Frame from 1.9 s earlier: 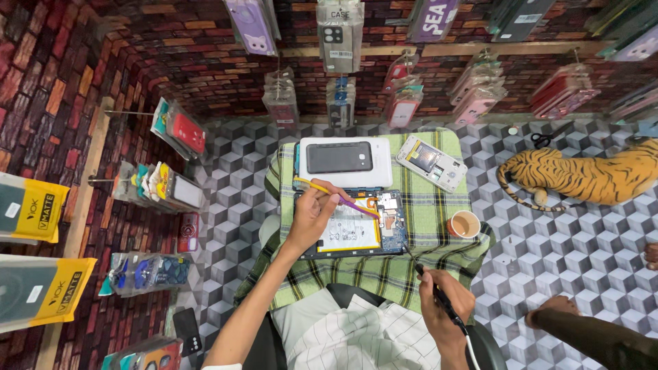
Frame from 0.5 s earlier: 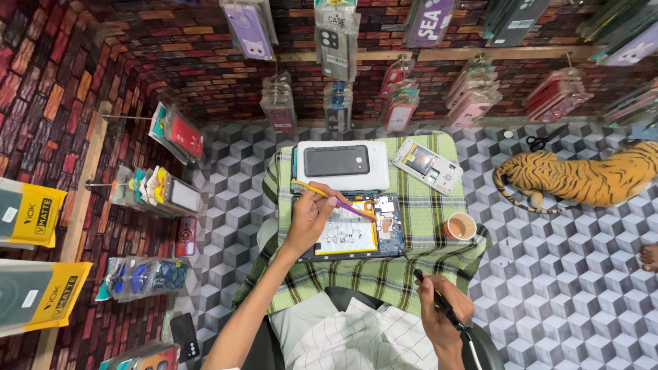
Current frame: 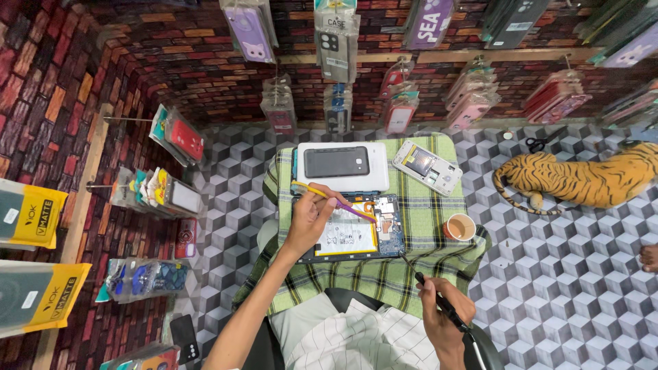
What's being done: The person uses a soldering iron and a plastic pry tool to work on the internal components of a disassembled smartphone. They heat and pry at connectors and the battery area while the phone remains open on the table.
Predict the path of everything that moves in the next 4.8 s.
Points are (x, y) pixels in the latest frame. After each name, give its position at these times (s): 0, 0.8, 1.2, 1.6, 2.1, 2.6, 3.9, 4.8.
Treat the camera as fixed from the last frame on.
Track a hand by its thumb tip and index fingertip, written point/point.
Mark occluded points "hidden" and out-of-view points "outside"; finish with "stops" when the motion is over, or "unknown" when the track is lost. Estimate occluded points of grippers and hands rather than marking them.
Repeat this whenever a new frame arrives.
black soldering iron with white cord: (439, 300) (437, 302) (434, 301) (428, 302) (429, 304) (427, 302) (428, 288) (429, 287)
right hand: (428, 279)/(428, 286) (426, 280)/(425, 287) (423, 281)/(423, 289) (418, 282)/(417, 288) (420, 284)/(417, 293) (417, 283)/(413, 289) (414, 274)/(414, 274) (417, 270)/(415, 272)

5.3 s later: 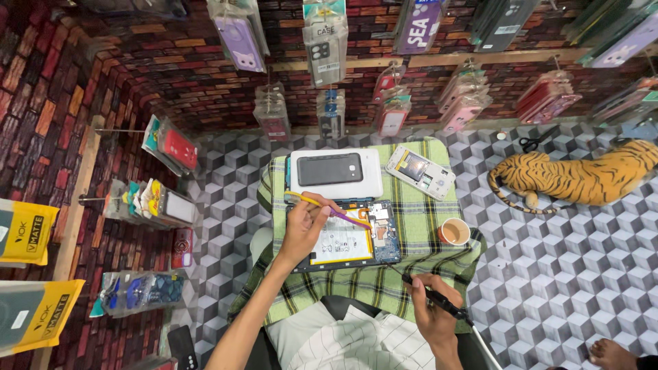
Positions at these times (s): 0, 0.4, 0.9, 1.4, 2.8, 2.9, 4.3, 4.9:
black soldering iron with white cord: (430, 294) (430, 296) (427, 294) (432, 296) (442, 296) stops
right hand: (416, 278)/(415, 282) (415, 279)/(415, 281) (413, 279)/(413, 280) (418, 281)/(417, 282) (428, 281)/(425, 281) stops

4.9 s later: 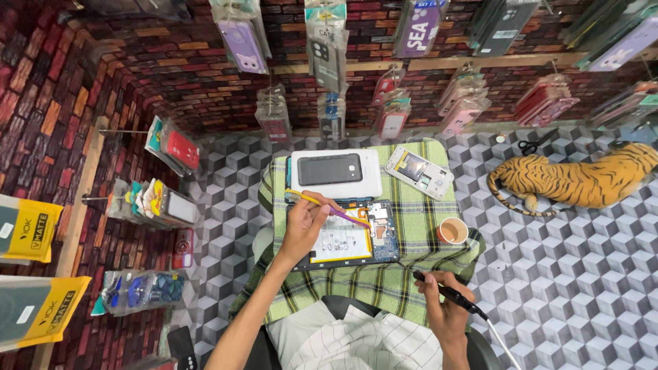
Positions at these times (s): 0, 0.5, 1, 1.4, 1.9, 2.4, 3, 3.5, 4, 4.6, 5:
black soldering iron with white cord: (444, 291) (442, 293) (437, 297) (428, 295) (423, 295) (420, 294) (424, 294) (423, 291) (424, 291) (430, 289) (436, 289)
right hand: (429, 276)/(426, 277) (426, 275)/(424, 278) (422, 279)/(419, 282) (412, 278)/(411, 280) (406, 276)/(407, 280) (404, 275)/(405, 278) (409, 276)/(409, 277) (409, 273)/(407, 273) (410, 272)/(409, 274) (418, 271)/(416, 271) (424, 272)/(421, 272)

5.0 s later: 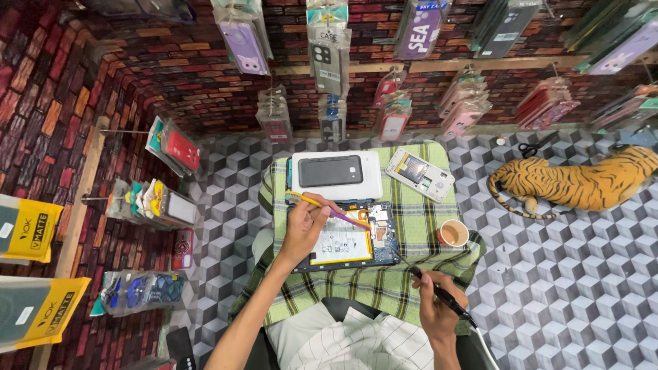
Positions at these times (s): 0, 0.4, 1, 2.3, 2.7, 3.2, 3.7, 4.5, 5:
black soldering iron with white cord: (438, 292) (439, 293) (448, 298) (441, 299) (441, 301) (440, 305) (429, 305) (431, 299) (412, 279)
right hand: (425, 274)/(422, 275) (426, 275)/(424, 276) (435, 281)/(431, 277) (429, 282)/(426, 282) (429, 285)/(427, 285) (427, 287)/(425, 289) (417, 287)/(414, 288) (419, 283)/(416, 284) (395, 268)/(401, 261)

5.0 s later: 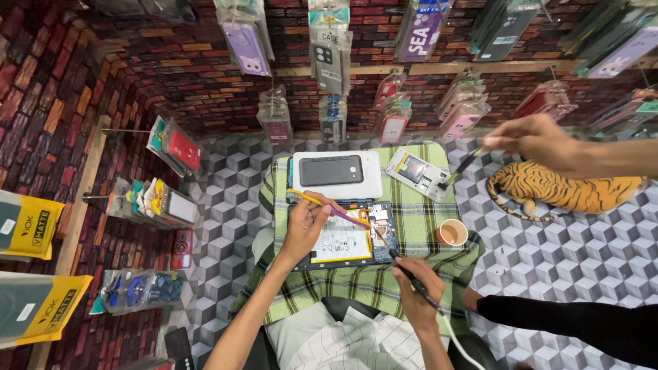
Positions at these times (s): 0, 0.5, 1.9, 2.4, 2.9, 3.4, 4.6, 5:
yellow and purple pry tool: (329, 209) (330, 209) (356, 177) (367, 180) (386, 165) (383, 171) (382, 178) (382, 178)
black soldering iron with white cord: (411, 279) (427, 288) (427, 288) (427, 289) (426, 289) (425, 289) (425, 288) (423, 295)
left hand: (329, 208)/(330, 204) (329, 209)/(330, 205) (358, 182)/(358, 172) (364, 186)/(366, 177) (388, 166)/(401, 142) (386, 174)/(398, 165) (395, 216)/(405, 202) (384, 285)/(403, 270)
right hand: (394, 268)/(400, 260) (412, 273)/(417, 266) (411, 276)/(413, 270) (410, 276)/(412, 269) (409, 276)/(413, 270) (408, 275)/(411, 269) (409, 275)/(413, 269) (406, 282)/(411, 276)

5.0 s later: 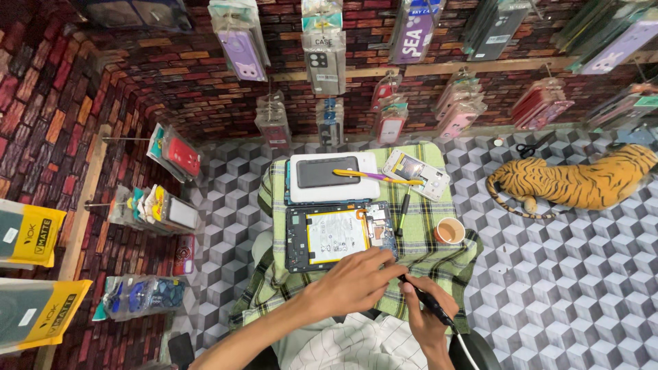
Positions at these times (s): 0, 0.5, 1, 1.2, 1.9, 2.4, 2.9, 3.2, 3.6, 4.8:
black soldering iron with white cord: (422, 295) (411, 297) (389, 318) (376, 328) (331, 313) (326, 297) stops
black and green screwdriver: (403, 213) (403, 213) (403, 213) (403, 213) (403, 213) (406, 210) (412, 222) (419, 244) (431, 257) (425, 258)
left hand: (383, 286)/(401, 270) (389, 294)/(414, 270) (366, 319)/(400, 300) (353, 327)/(391, 310) (326, 314)/(339, 303) (308, 303)/(328, 259) (313, 295)/(331, 258) (314, 297)/(332, 257) (319, 290)/(334, 250) (332, 276)/(334, 252)
right hand: (405, 282)/(410, 277) (393, 289)/(395, 283) (371, 318)/(378, 305) (378, 344)/(379, 323) (412, 248)/(411, 235) (410, 241)/(407, 224) (420, 240)/(421, 230) (438, 253)/(440, 246) (466, 260)/(458, 249) (454, 258)/(451, 250)

